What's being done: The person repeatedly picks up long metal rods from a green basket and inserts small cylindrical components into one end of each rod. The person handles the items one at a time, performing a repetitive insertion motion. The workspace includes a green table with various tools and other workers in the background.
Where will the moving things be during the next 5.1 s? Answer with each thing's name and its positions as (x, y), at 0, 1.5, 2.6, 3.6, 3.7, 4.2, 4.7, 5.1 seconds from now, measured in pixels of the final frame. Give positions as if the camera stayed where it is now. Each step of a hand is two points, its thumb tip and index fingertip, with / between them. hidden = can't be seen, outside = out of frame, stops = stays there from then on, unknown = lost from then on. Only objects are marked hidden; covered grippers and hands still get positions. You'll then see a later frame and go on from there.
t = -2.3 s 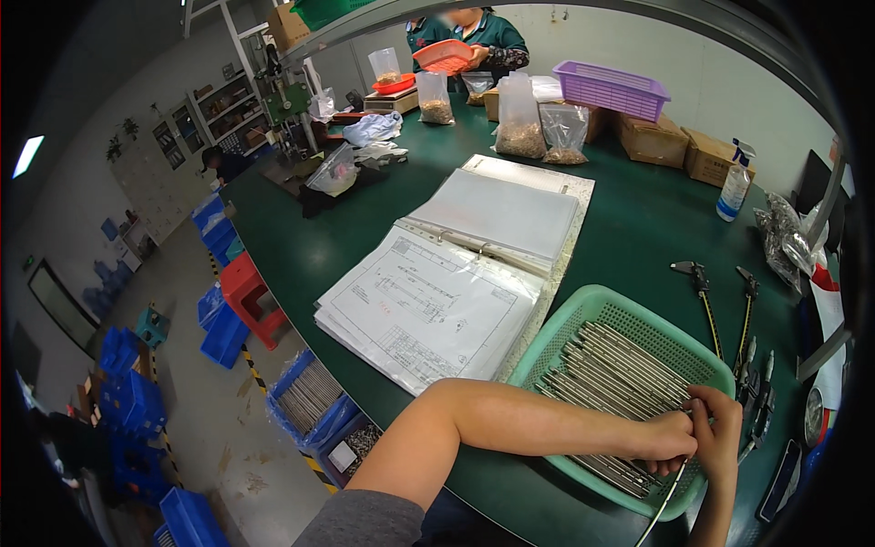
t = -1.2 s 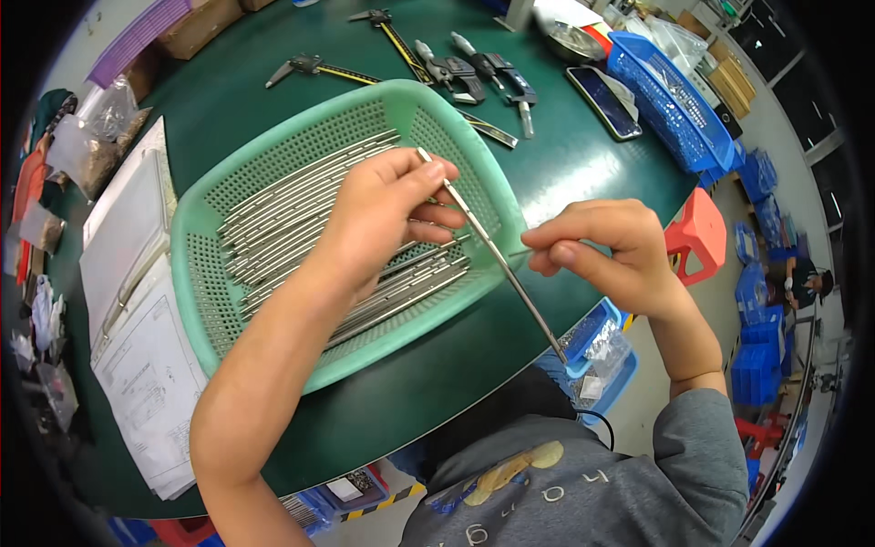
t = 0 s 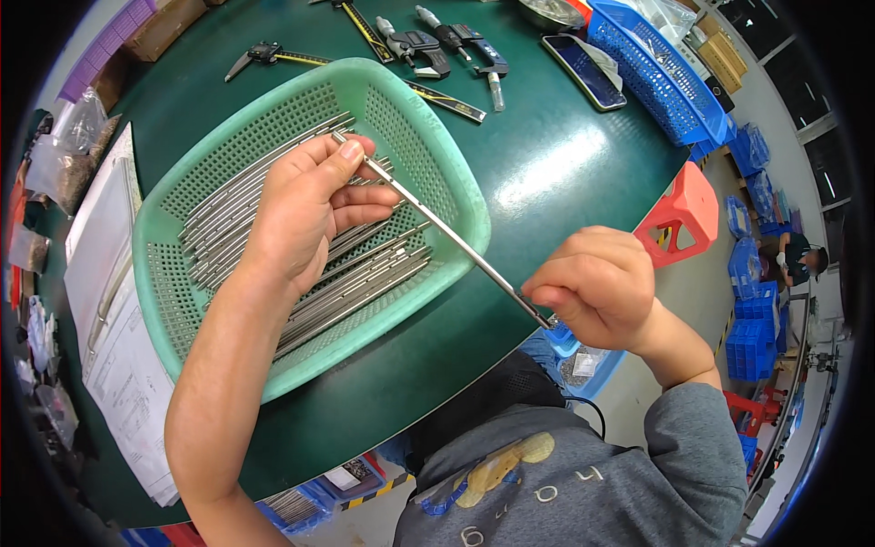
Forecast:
thin metal pin: hidden (552, 306) (445, 209) (418, 181) (419, 182) (423, 190) (406, 156) (410, 146)
left hand: (357, 140)/(370, 150) (359, 133)/(373, 144) (373, 138)/(389, 153) (379, 140)/(397, 158) (377, 141)/(395, 159) (384, 148)/(400, 168) (368, 134)/(396, 156) (382, 149)/(402, 167)
right hand: (530, 299)/(544, 288) (550, 287)/(574, 285) (449, 191)/(468, 194) (426, 165)/(450, 165) (424, 171)/(448, 173) (430, 175)/(451, 180) (417, 137)/(431, 141) (410, 152)/(432, 156)

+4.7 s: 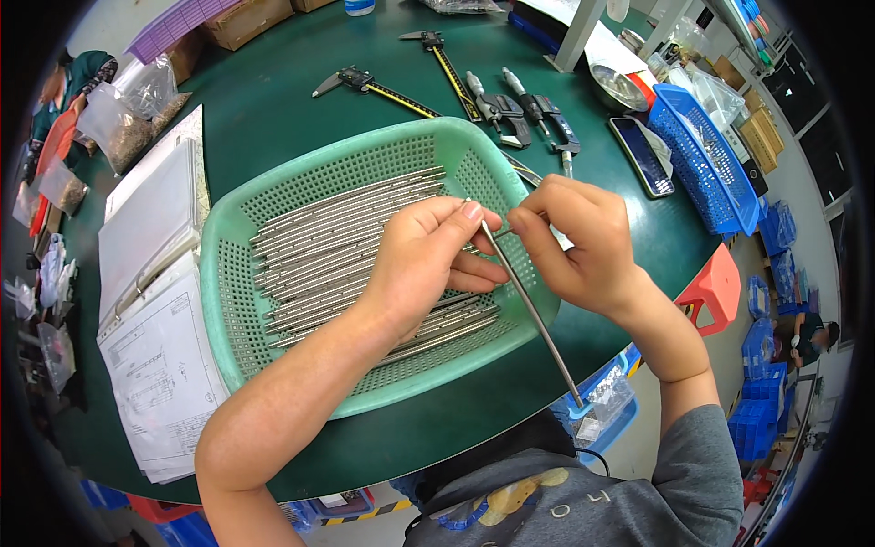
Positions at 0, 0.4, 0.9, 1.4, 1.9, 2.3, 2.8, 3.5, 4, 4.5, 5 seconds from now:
long steel rod: (528, 301) (525, 303) (536, 298) (541, 301) (335, 167) hidden hidden hidden hidden hidden hidden
thin metal pin: (507, 231) (513, 225) (521, 216) hidden hidden hidden hidden hidden hidden hidden hidden
left hand: (477, 204)/(493, 226) (485, 218)/(496, 236) (499, 228)/(504, 245) (507, 235)/(514, 245) (252, 171)/(270, 174) (266, 205)/(284, 216) (339, 297)/(314, 304) (317, 324)/(308, 319) (343, 339)/(332, 334) (306, 358)/(297, 340) (283, 340)/(279, 328)
right hand: (520, 217)/(531, 224) (512, 229)/(531, 237) (531, 200)/(542, 209) (524, 215)/(545, 219) (569, 50)/(550, 65) (473, 76)/(478, 98) (423, 150)/(454, 168) (424, 155)/(455, 172) (434, 174)/(452, 186) (430, 205)/(448, 204) (427, 207)/(443, 207)

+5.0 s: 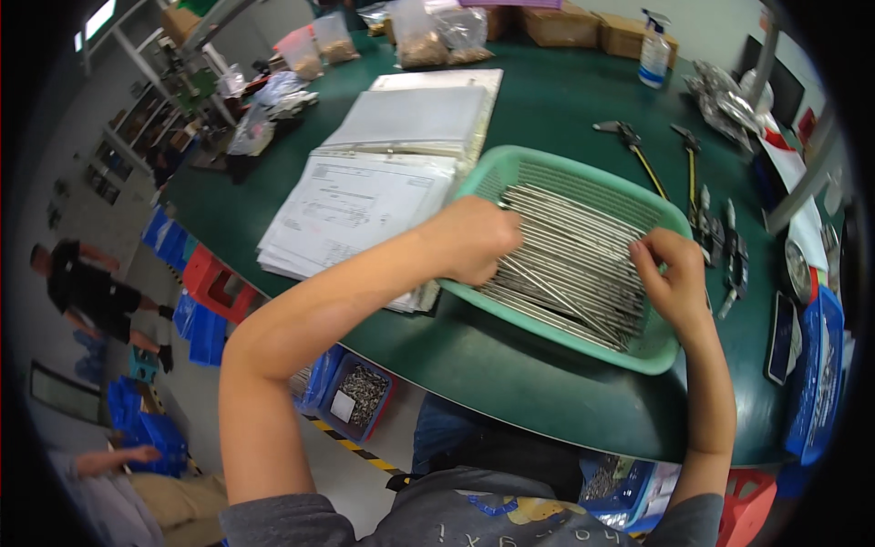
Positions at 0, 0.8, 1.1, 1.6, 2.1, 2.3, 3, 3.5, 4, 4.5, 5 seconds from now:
long steel rod: (558, 299) hidden hidden (595, 278) (662, 281) (664, 328) (658, 332) stops
thin metal pin: hidden hidden hidden hidden (727, 361) (687, 412) (674, 418) hidden hidden hidden (661, 430)
left hand: (487, 257)/(491, 249) (467, 273)/(467, 270) (469, 269)/(470, 264) (552, 221)/(551, 214) (648, 171)/(647, 168) (660, 231)/(659, 229) (655, 239)/(652, 239) (658, 242)/(654, 241) (655, 242)/(655, 240) (665, 265)/(666, 274) (667, 267)/(663, 274)
right hand: (638, 248)/(645, 256) (635, 249)/(643, 258) (635, 251)/(642, 259) (651, 228)/(652, 239) (742, 346)/(738, 362) (696, 401)/(701, 417) (674, 413)/(687, 426) (662, 416)/(682, 435) (650, 440)/(650, 460) (644, 437)/(639, 462) (658, 423)/(674, 439)

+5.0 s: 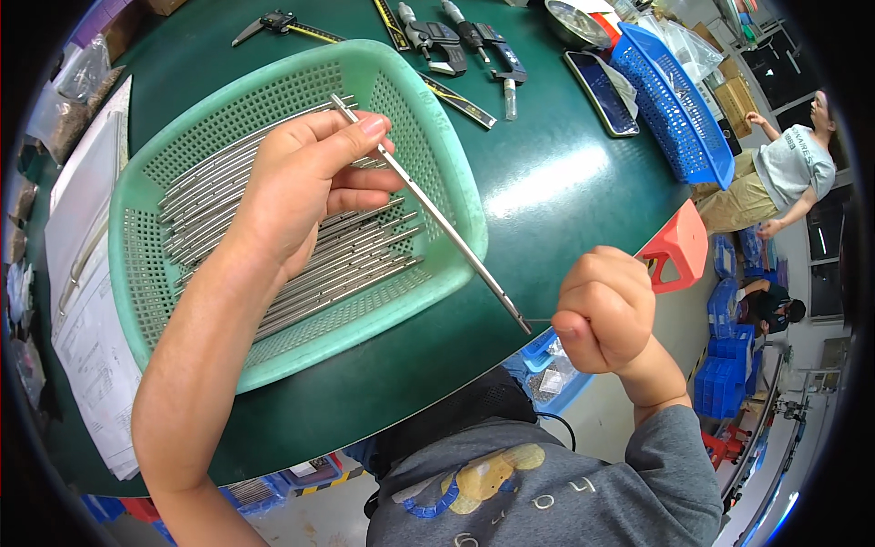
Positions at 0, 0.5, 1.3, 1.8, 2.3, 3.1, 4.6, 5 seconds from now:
long steel rod: (437, 215) (438, 213) (436, 221) (437, 215) (430, 210) (452, 237) (462, 253) (460, 282)
thin metal pin: (545, 320) (534, 321) (528, 309) (523, 302) (513, 306) (462, 230) hidden hidden
left hand: (380, 120)/(386, 131) (385, 117)/(389, 132) (377, 120)/(384, 139) (385, 122)/(391, 134) (393, 117)/(398, 129) (428, 157)/(432, 171) (420, 151)/(444, 186) (400, 164)/(419, 203)
right hand: (535, 318)/(574, 314) (521, 326)/(567, 321) (528, 309)/(564, 314) (517, 297)/(554, 299) (512, 288)/(546, 293) (465, 215)/(499, 228) (450, 158)/(486, 178) (424, 179)/(472, 187)

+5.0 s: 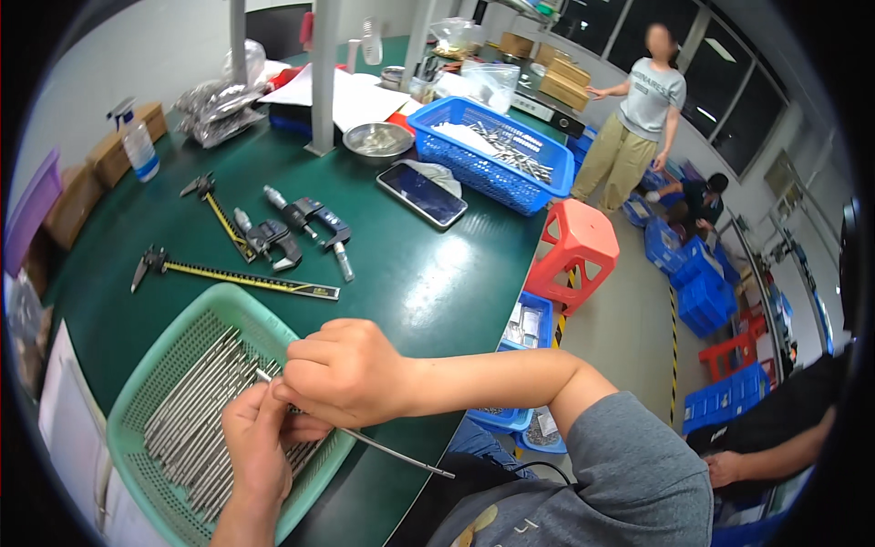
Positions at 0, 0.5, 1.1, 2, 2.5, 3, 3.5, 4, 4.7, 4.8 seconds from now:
long steel rod: (355, 435) (346, 436) (355, 430) (346, 427) (357, 438) (248, 407) (174, 373) hidden hidden hidden
thin metal pin: hidden hidden hidden (285, 375) (295, 338) (304, 308) (331, 310) (325, 323) (305, 341) (304, 344)
left hand: (275, 380)/(303, 396) (283, 394)/(289, 399) (309, 399)/(310, 388) (315, 395)/(320, 394) (307, 402)/(308, 398) (130, 370)/(137, 352) (136, 395)/(136, 388) (187, 406)/(185, 391) (204, 405)/(203, 399) (184, 411)/(187, 407)
right hand: (288, 392)/(316, 383) (279, 393)/(305, 385) (297, 387)/(308, 380) (278, 361)/(307, 363) (279, 380)/(312, 381) (317, 279)/(315, 292) (336, 276)/(345, 311) (326, 295)/(340, 325) (307, 312)/(331, 329) (307, 315)/(331, 331)

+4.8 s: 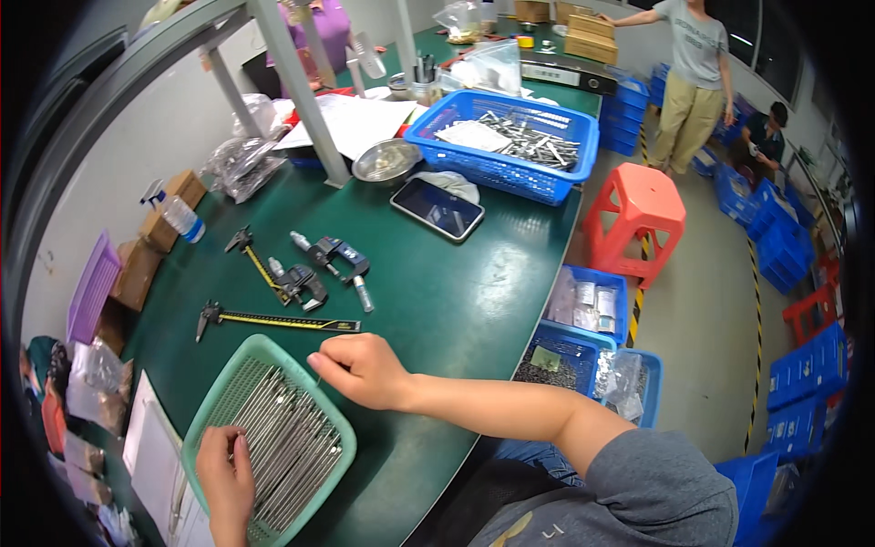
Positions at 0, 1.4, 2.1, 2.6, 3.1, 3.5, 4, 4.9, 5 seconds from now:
thin metal pin: (317, 382) (409, 458) (406, 443) (389, 445) (372, 447) (359, 448) (361, 445) (375, 438) (356, 404)
left hand: (231, 440)/(234, 437) (253, 395)/(263, 388) stops
right hand: (315, 358)/(343, 367) (409, 456)/(422, 450) (401, 443)/(419, 439) (388, 458)/(407, 454) (375, 461)/(402, 454) (355, 443)/(377, 439) (360, 441)/(379, 438) (353, 416)/(391, 434) (346, 412)/(379, 432)

